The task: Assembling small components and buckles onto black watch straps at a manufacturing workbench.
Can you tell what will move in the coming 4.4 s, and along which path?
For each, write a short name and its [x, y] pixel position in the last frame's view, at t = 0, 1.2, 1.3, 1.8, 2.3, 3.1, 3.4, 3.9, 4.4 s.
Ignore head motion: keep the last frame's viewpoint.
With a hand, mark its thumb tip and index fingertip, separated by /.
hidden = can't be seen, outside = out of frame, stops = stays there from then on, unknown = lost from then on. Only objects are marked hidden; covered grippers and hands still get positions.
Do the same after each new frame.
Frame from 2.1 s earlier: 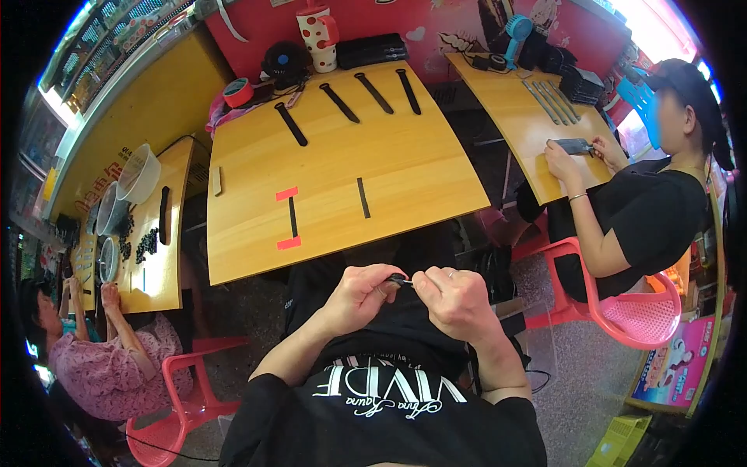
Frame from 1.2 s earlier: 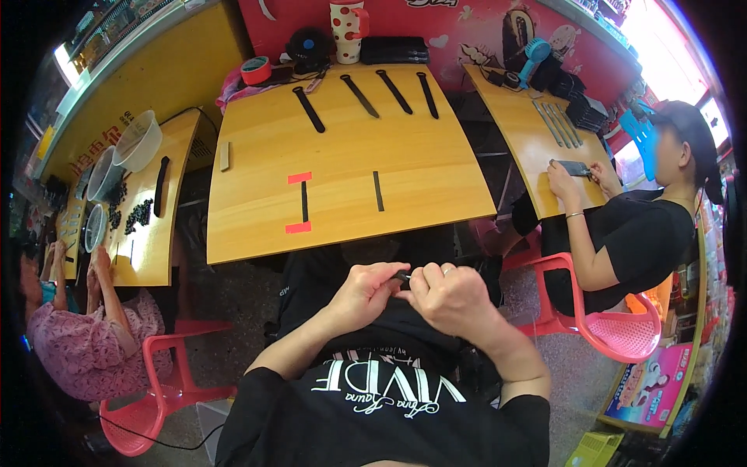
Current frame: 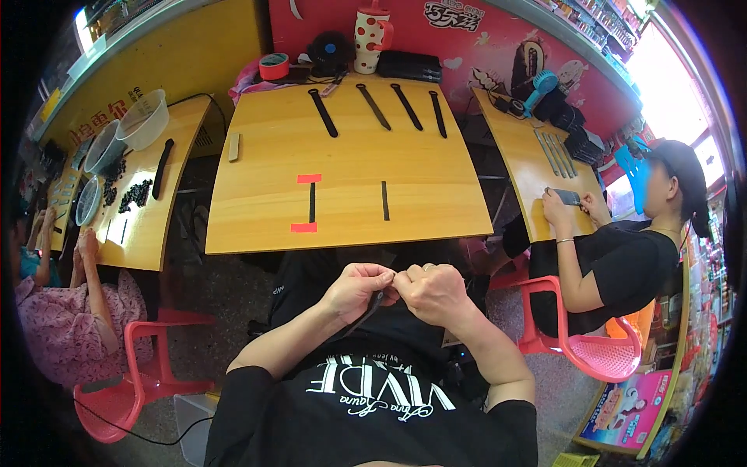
black watch strap: [370, 308] [354, 290] [361, 297] [378, 311] [376, 286] [316, 189] [284, 44] [290, 112] [294, 114]
black watch strap: hidden hidden hidden hidden hidden [226, 257] [234, 261] [228, 253] [319, 273]
small metal hand tool: hidden hidden [409, 277] hidden hidden hidden hidden [300, 137] [357, 234]
left hand: [389, 272]/[398, 280] [347, 228]/[366, 243] [361, 243]/[380, 259] [395, 264]/[408, 279] [374, 239]/[386, 260] [200, 200]/[215, 206] [211, 217]/[229, 224] [207, 217]/[226, 224] [315, 240]/[336, 254]
right hand: [401, 286]/[411, 286] [383, 308]/[408, 310] [393, 290]/[421, 288] [410, 285]/[423, 279] [395, 304]/[418, 301] [376, 146]/[398, 149] [308, 54]/[318, 53] [300, 137]/[306, 133] [364, 239]/[360, 233]

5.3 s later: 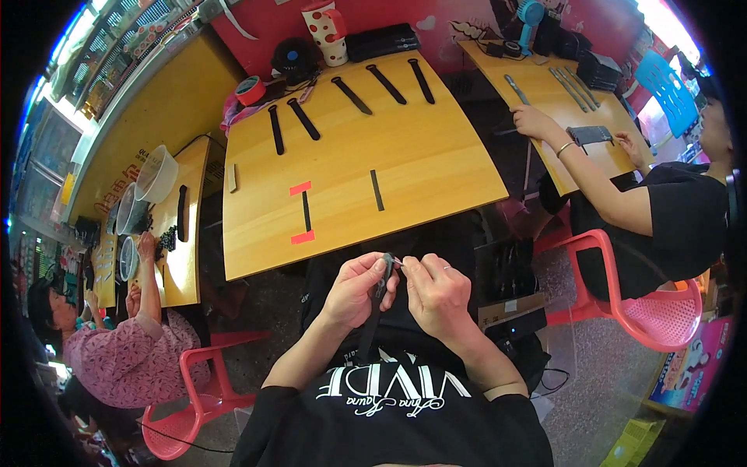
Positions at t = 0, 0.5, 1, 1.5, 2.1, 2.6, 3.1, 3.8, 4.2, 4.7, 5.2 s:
black watch strap: [375, 306] [374, 306] [368, 308] [383, 293] [378, 279] [377, 271] [363, 295] [364, 295] [364, 293] [368, 300] [370, 302]
small metal hand tool: [399, 263] [398, 264] [397, 275] [397, 292] [384, 275] [383, 271] [385, 279] [373, 263] [383, 271] [383, 267] [378, 277]
left hand: [380, 258]/[398, 265] [381, 262]/[398, 267] [384, 272]/[396, 277] [390, 295]/[379, 305] [380, 278]/[377, 268] [383, 273]/[379, 258] [375, 276]/[389, 284] [358, 253]/[372, 252] [375, 268]/[389, 276] [376, 264]/[388, 274] [369, 257]/[384, 269]
right hand: [409, 273]/[409, 264] [412, 279]/[410, 265] [415, 289]/[412, 269] [416, 297]/[415, 288] [398, 285]/[397, 274] [392, 290]/[393, 274] [404, 276]/[401, 274] [382, 279]/[383, 262] [389, 276]/[401, 271] [396, 283]/[400, 279] [388, 280]/[402, 284]

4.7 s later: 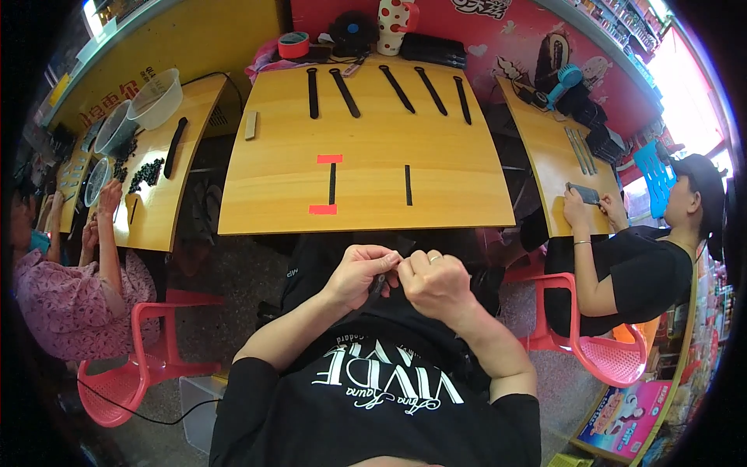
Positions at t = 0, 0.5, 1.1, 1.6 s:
small metal hand tool: [400, 258] [395, 267] [396, 275] [396, 280]
right hand: [409, 276]/[415, 272] [404, 271]/[417, 278] [401, 278]/[417, 286] [399, 286]/[419, 288]

